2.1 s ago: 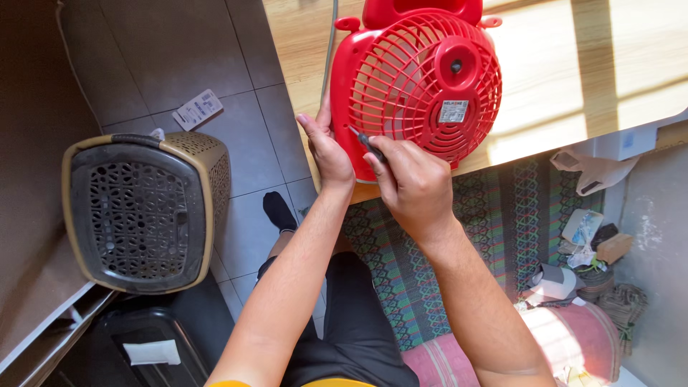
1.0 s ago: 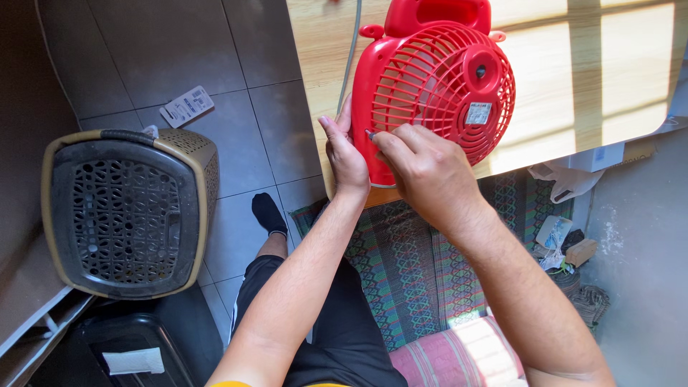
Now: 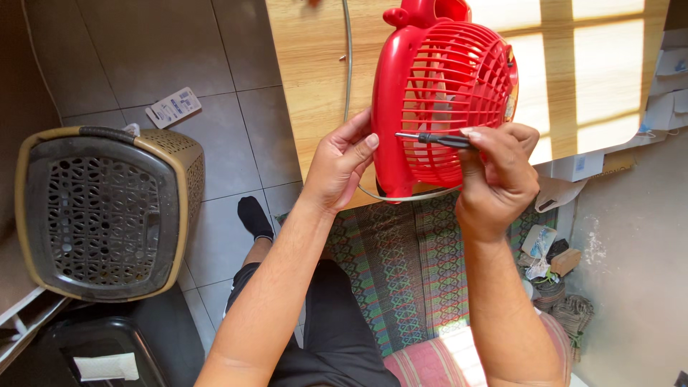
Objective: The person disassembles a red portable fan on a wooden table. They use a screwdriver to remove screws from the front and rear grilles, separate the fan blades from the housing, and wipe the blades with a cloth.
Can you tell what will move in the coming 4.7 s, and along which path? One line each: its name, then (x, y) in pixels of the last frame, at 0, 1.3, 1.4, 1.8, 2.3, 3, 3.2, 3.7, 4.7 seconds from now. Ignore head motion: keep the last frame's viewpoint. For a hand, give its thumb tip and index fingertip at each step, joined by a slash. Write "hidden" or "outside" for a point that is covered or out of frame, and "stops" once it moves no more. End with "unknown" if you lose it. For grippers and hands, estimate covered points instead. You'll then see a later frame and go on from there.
red portable fan: (441, 99) (431, 96) (436, 95) (440, 95) (434, 93) (423, 94) (418, 93) (407, 99) (403, 103)
black-handled screwdriver: (439, 139) (431, 132) (432, 139) (450, 137) (445, 139) (410, 143) (391, 145) (370, 150) (381, 157)
left hand: (377, 137)/(380, 105) (368, 140)/(372, 109) (369, 140)/(376, 111) (373, 144)/(379, 118) (367, 145)/(373, 115) (351, 149)/(357, 118) (344, 148)/(352, 121) (324, 140)/(341, 125) (322, 145)/(336, 126)
right hand: (454, 142)/(467, 136) (455, 129)/(454, 119) (445, 146)/(444, 134) (454, 141)/(482, 119) (450, 137)/(474, 122) (422, 139)/(421, 135) (398, 157)/(394, 141) (381, 168)/(383, 167) (382, 161)/(402, 166)

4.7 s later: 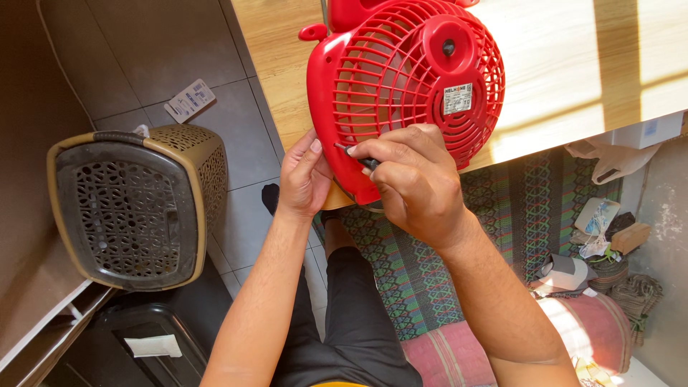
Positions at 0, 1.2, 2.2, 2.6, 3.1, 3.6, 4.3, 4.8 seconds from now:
red portable fan: (403, 86) (404, 83) (409, 77) (414, 78) (440, 77) (486, 51) (439, 17) (433, 17)
black-handled screwdriver: (363, 159) (350, 152) (354, 142) (392, 140) (505, 172) (528, 121) (511, 84) hidden
left hand: (316, 141)/(332, 118) (318, 138)/(335, 115) (322, 132)/(336, 106) (329, 132)/(343, 108) (373, 137)/(379, 95) (474, 107)/(462, 52) (461, 83)/(460, 26) (404, 79)/(414, 30)
right hand: (368, 162)/(384, 170) (355, 169)/(334, 151) (359, 157)/(341, 149) (392, 141)/(382, 135) (510, 164)/(529, 138) (510, 121)/(532, 98) (499, 90)/(509, 64) (478, 94)/(460, 67)

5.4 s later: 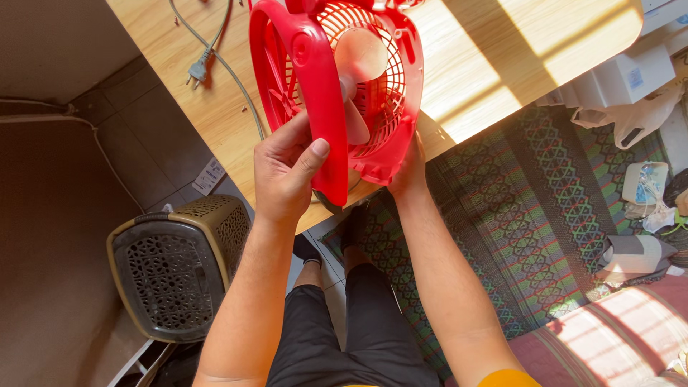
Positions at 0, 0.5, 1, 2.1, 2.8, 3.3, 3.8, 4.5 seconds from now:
red portable fan: (337, 88) (342, 92) (317, 94) (213, 132) (252, 136) (250, 141) (246, 141) (242, 144)
black-handled screwdriver: hidden hidden (412, 138) (396, 120) (366, 120) (349, 130) (348, 123) (341, 130)
left hand: (325, 145)/(326, 108) (311, 157)/(318, 121) (258, 168)/(285, 135) (172, 173)/(206, 131) (190, 174)/(218, 154) (190, 174)/(211, 163) (199, 172)/(192, 148) (204, 172)/(191, 150)
right hand: (410, 115)/(384, 91) (415, 132)/(402, 95) (385, 161)/(410, 91) (424, 83)/(398, 76) (359, 117)/(368, 113) (334, 131)/(346, 125) (332, 130)/(338, 120) (336, 130)/(338, 118)

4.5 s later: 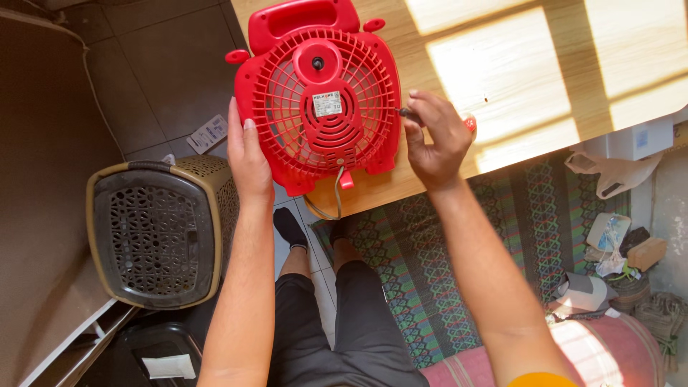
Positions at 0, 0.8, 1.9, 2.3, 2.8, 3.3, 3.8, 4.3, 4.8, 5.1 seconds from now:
black-handled screwdriver: (409, 114) (409, 103) (384, 117) (385, 118) hidden hidden hidden hidden hidden hidden
left hand: (248, 120)/(238, 94) (246, 131)/(213, 102) (398, 167)/(401, 154) (371, 110)/(384, 103) (411, 114)/(362, 123) (407, 111)/(393, 98) (381, 95)/(372, 101) (398, 102)/(390, 100) (384, 106)/(387, 96) (405, 107)/(368, 111)
right hand: (405, 112)/(409, 101) (414, 104)/(414, 90) (380, 133)/(382, 101) (371, 145)/(387, 115) (362, 151)/(385, 122) (395, 108)/(398, 106) (386, 110)/(393, 112) (398, 113)/(398, 108) (393, 110)/(394, 101) (389, 109)/(403, 96)

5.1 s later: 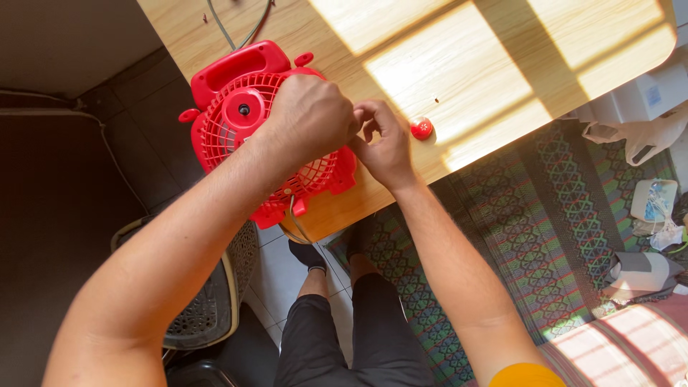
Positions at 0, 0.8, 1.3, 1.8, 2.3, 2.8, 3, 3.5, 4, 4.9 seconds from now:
red portable fan: (269, 133) (280, 138) (278, 139) (283, 137) (279, 139) (285, 141) (286, 141) (285, 140) (286, 139) (311, 143)
black-handled screwdriver: hidden (387, 117) (366, 161) (368, 172) (414, 140) (378, 145) (375, 147) (370, 145) (364, 143) (394, 146)
left hand: (357, 119)/(323, 131) (204, 158)/(196, 147) (199, 153)/(197, 136) (202, 150)/(198, 128) (203, 150)/(198, 131) (216, 159)/(211, 139) (216, 159)/(211, 139) (216, 159)/(204, 140) (384, 231)/(367, 203) (366, 190)/(361, 185)
right hand: (341, 126)/(351, 110) (383, 120)/(383, 99) (349, 155)/(358, 130) (354, 162)/(364, 136) (413, 129)/(407, 133) (364, 148)/(376, 142) (359, 152)/(371, 143) (359, 152)/(361, 139) (360, 153)/(364, 133) (390, 139)/(389, 132)

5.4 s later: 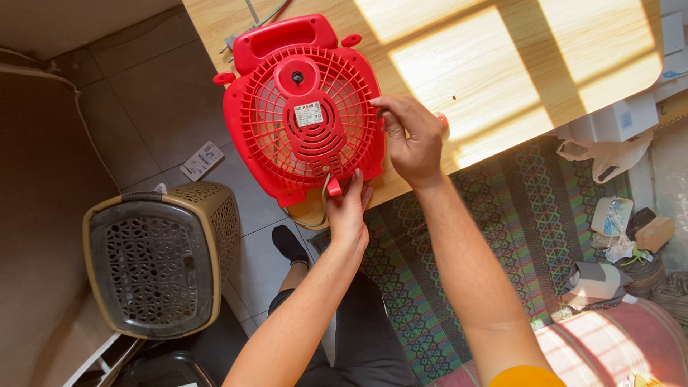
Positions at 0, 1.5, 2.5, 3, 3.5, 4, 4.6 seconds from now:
red portable fan: (304, 112) (277, 119) (305, 115) (314, 107) (301, 101) (306, 66) (392, 53)
black-handled screwdriver: (383, 114) (385, 138) (399, 119) hidden hidden hidden hidden
left hand: (357, 172)/(351, 165) (358, 206)/(359, 188) (234, 108)/(233, 107) (230, 100)/(239, 97) (188, 88)/(233, 79) (143, 76)/(220, 49) (311, 10)/(348, 39)
right hand: (384, 107)/(376, 98) (375, 109)/(379, 107) (376, 131)/(385, 121) (395, 132)/(407, 113) (392, 133)/(407, 101) (433, 70)/(432, 46) (413, 27)/outside

